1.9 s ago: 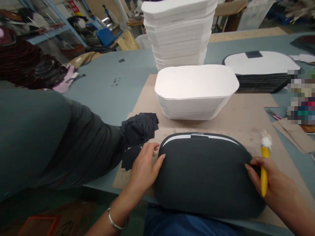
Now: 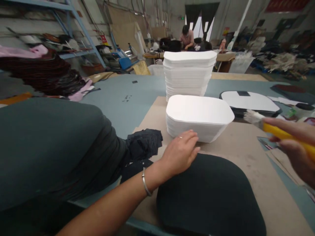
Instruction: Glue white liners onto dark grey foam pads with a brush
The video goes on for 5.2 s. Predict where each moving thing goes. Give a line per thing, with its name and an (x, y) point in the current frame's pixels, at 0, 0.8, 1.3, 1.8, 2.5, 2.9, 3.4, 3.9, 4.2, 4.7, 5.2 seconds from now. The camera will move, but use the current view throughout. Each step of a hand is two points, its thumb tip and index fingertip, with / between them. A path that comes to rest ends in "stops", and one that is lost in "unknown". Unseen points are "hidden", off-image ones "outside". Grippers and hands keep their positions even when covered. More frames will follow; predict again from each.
yellow-handled glue brush: (216, 126) (178, 87) (193, 82) (237, 89) (196, 105) (262, 96) (301, 108) (300, 121) (286, 122) (258, 110) (247, 101)
left hand: (197, 148)/(199, 139) (211, 132)/(206, 125) (212, 132)/(208, 124) (210, 132)/(209, 124) (192, 89)/(190, 104) (198, 109)/(193, 112) (225, 115)/(214, 111) (229, 121)/(222, 113) (230, 120)/(224, 114) (225, 116)/(222, 113) (223, 101)/(218, 106)

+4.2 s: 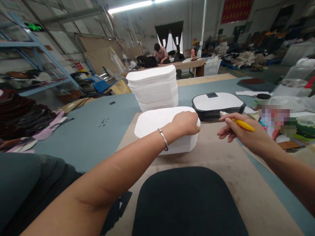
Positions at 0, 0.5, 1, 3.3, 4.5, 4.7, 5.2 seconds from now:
yellow-handled glue brush: (238, 122) (215, 115) (204, 108) (239, 141) (252, 211) (251, 210) (257, 207)
white liner sheet: (165, 121) (165, 120) (169, 124) (154, 139) (184, 217) (184, 217) (191, 220)
left hand: (196, 128)/(193, 122) (192, 125)/(190, 122) (188, 110)/(185, 116) (103, 150)/(113, 144) (145, 211)/(138, 228) (146, 211)/(139, 228) (144, 213)/(139, 225)
right hand: (224, 118)/(221, 120) (205, 115)/(206, 117) (192, 106)/(194, 108) (225, 153)/(232, 148) (235, 213)/(240, 211) (234, 212)/(238, 211) (241, 216)/(246, 209)

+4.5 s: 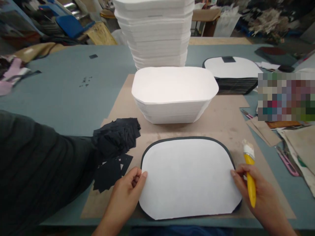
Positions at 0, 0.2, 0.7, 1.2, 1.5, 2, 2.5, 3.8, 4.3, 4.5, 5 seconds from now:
yellow-handled glue brush: (250, 174) (249, 173) (252, 171) (255, 170) (256, 169) (251, 170) (248, 168) hidden hidden hidden (189, 184)
white liner sheet: (190, 178) (189, 179) (196, 177) (197, 174) (195, 172) (190, 174) (190, 172) (193, 183) stops
left hand: (148, 173)/(141, 185) (149, 173)/(142, 185) (147, 174)/(142, 182) (149, 173)/(144, 182) (148, 172)/(143, 183) (149, 171)/(141, 177) (190, 173)/(190, 152) (172, 179)/(173, 169) (106, 182)/(108, 182) (103, 182)/(108, 183) (155, 201)/(159, 199)
right hand: (233, 175)/(237, 174) (233, 174)/(236, 173) (236, 176)/(239, 171) (238, 176)/(243, 170) (238, 176)/(243, 169) (237, 175)/(240, 170) (235, 175)/(236, 171) unknown

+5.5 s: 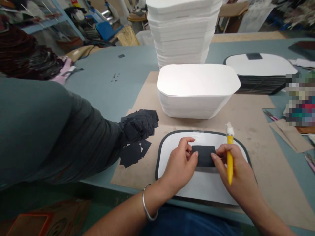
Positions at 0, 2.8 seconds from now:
yellow-handled glue brush: (230, 153) (300, 175)
small black fabric patch: (203, 156) (200, 139)
left hand: (196, 153)/(195, 141) (154, 169)/(160, 165)
right hand: (214, 155)/(218, 153) (270, 183)/(284, 181)

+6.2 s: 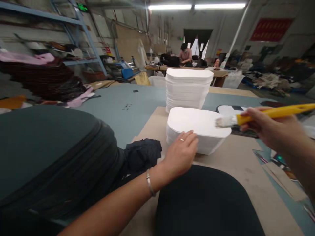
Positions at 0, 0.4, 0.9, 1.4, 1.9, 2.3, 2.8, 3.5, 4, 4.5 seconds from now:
yellow-handled glue brush: (263, 115) (180, 107) (183, 93) (212, 98) (237, 110) (214, 111) (224, 121) (248, 118) (295, 139) (246, 121)
left hand: (195, 149)/(199, 142) (205, 143)/(201, 136) (205, 142)/(200, 135) (204, 141)/(201, 136) (204, 142)/(201, 137) (196, 101)/(194, 114) (200, 112)/(194, 119) (201, 123)/(195, 124) (218, 136)/(213, 132) (217, 125)/(213, 126)
right hand: (247, 110)/(244, 116) (172, 107)/(175, 110) (177, 95)/(180, 94) (208, 101)/(207, 101) (232, 111)/(235, 116) (202, 114)/(205, 117) (218, 124)/(218, 126) (241, 117)/(244, 123) (277, 134)/(271, 135) (235, 119)/(236, 120)

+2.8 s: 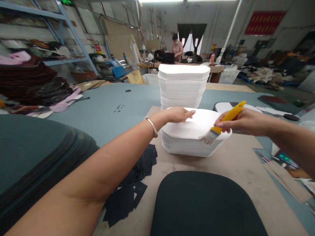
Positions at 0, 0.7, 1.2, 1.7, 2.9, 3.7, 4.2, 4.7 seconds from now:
yellow-handled glue brush: (224, 123) (250, 118) (305, 141) (247, 120) (222, 120) (272, 150) (302, 214) (283, 224)
white liner sheet: (196, 124) (196, 124) (196, 124) (196, 121) (187, 109) (233, 88) (221, 220) (215, 226)
left hand: (196, 112)/(190, 120) (199, 124)/(191, 126) (218, 138)/(212, 133) (216, 125)/(212, 126) (196, 83)/(195, 81) (197, 47)/(238, 50) (162, 197)/(155, 208) (166, 208)/(159, 222)
right hand: (217, 126)/(217, 128) (243, 117)/(247, 123) (286, 136)/(276, 136) (236, 118)/(236, 119) (212, 133)/(215, 128) (245, 147)/(242, 139) (276, 216)/(283, 213) (262, 228)/(265, 224)

